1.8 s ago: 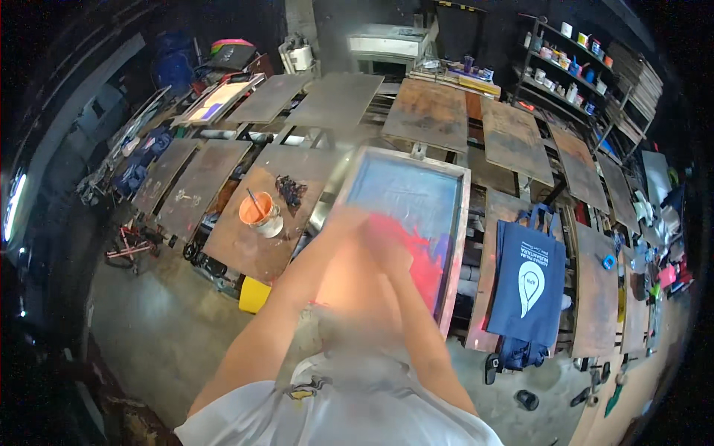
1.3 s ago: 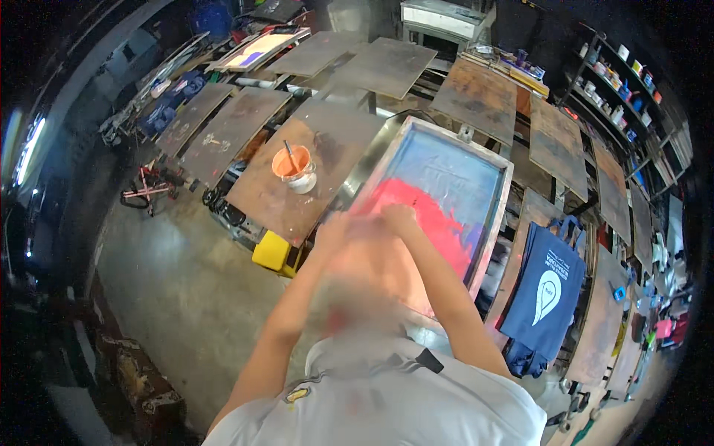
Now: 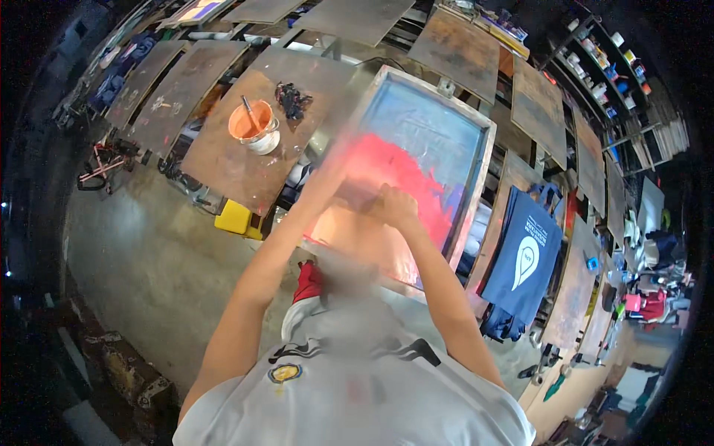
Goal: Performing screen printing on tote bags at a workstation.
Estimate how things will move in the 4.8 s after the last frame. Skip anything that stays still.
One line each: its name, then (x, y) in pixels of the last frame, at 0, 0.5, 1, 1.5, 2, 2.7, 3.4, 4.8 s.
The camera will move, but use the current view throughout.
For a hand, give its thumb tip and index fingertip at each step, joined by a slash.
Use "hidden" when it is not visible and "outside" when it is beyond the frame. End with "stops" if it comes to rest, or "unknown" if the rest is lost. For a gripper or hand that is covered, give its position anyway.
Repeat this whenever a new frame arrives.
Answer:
wooden squeegee: (358, 195) (410, 207) (373, 194) (383, 210) (375, 227) (364, 227) (342, 216) (390, 218)
left hand: (344, 202)/(345, 175) (389, 201)/(412, 181) (354, 192)/(376, 171) (367, 198)/(392, 184) (351, 229)/(360, 208) (347, 233)/(349, 213) (325, 220)/(326, 202) (373, 206)/(386, 193)
right hand: (374, 207)/(384, 193) (410, 229)/(425, 223) (375, 215)/(394, 212) (374, 229)/(396, 231) (386, 243)/(397, 232) (386, 243)/(392, 229) (369, 222)/(372, 215) (393, 244)/(407, 236)

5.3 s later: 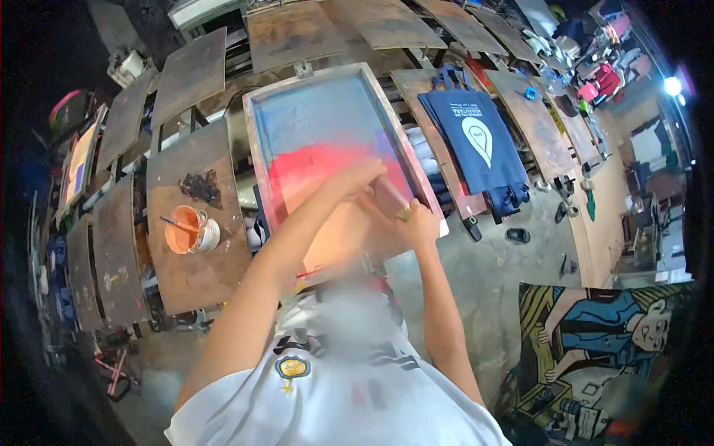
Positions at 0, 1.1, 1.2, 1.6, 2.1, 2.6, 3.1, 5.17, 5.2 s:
wooden squeegee: (389, 197) (317, 193) (313, 199) (326, 184) (311, 178) (301, 206) (332, 185) (299, 228) (301, 224)
left hand: (374, 195)/(382, 178) (304, 206)/(297, 186) (301, 215)/(291, 195) (308, 193)/(308, 170) (298, 191)/(291, 170) (293, 220)/(276, 204) (313, 181)/(320, 161) (303, 250)/(281, 236) (301, 244)/(280, 229)
right hand: (398, 217)/(412, 212) (337, 206)/(341, 182) (334, 206)/(333, 182) (343, 195)/(346, 182) (330, 190)/(337, 168) (322, 204)/(319, 185) (339, 204)/(353, 192) (310, 202)/(306, 202) (314, 200)/(309, 197)

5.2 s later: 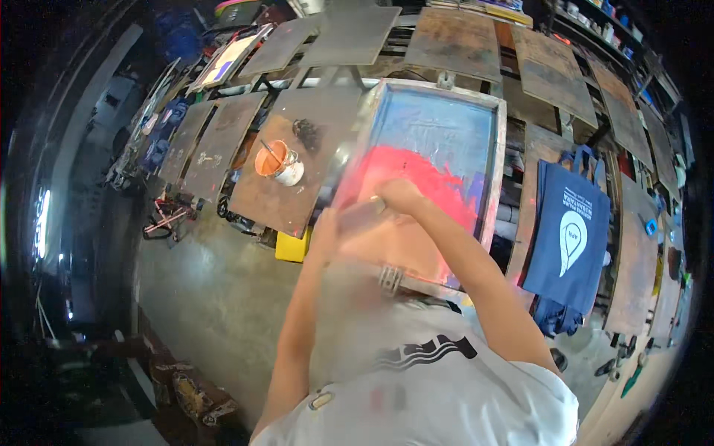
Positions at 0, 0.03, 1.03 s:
wooden squeegee: (360, 214) (363, 212) (378, 219)
left hand: (352, 233)/(341, 211) (354, 227)/(344, 205) (357, 220)/(358, 202)
right hand: (383, 200)/(380, 198) (387, 199)/(386, 195) (394, 229)/(407, 214)

